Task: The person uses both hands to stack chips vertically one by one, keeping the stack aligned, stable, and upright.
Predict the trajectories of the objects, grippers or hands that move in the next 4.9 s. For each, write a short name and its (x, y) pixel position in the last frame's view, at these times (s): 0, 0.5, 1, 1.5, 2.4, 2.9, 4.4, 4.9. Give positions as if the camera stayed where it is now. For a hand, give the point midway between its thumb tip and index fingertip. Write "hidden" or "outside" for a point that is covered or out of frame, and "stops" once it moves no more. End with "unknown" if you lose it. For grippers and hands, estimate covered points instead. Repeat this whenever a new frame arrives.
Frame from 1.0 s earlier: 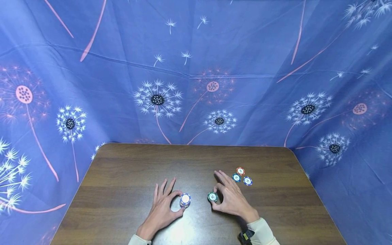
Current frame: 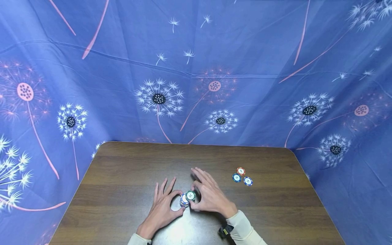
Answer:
right hand: (196, 200) (193, 200) (198, 196) (196, 199) (240, 192) (255, 185) stops

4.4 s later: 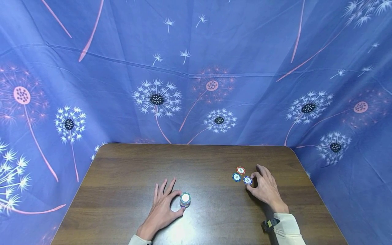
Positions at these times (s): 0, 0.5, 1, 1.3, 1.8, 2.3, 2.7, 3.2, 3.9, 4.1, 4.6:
dark blue poker chip: (247, 180) (248, 182) (249, 184) (250, 186) (246, 190) (231, 194) (217, 196) (207, 198) (190, 197) (188, 196) (185, 197)
right hand: (255, 184) (256, 186) (257, 188) (257, 192) (254, 195) (239, 198) (224, 201) (213, 202) (196, 201) (194, 200) (196, 196)

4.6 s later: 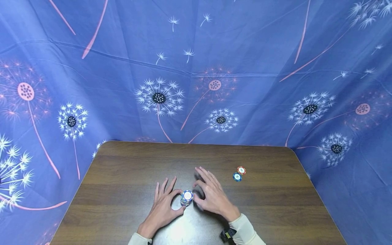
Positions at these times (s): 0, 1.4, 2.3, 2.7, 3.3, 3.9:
right hand: (197, 195) (220, 195) (247, 182) (244, 182) (245, 180) (245, 184)

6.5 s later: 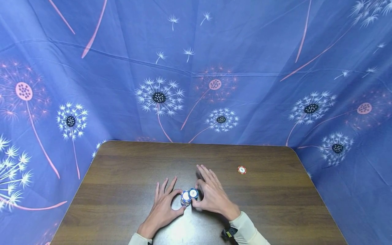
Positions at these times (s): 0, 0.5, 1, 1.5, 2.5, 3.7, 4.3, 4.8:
right hand: (199, 197) (194, 198) (192, 199) (206, 192) (245, 180) (249, 173) (249, 173) (250, 176)

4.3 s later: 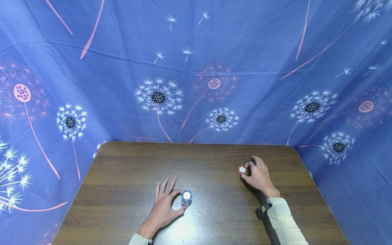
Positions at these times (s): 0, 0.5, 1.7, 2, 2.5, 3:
red poker chip: (242, 169) (243, 173) (244, 181) (237, 183) (217, 191) (201, 194)
right hand: (249, 173) (251, 176) (250, 186) (244, 188) (224, 195) (208, 198)

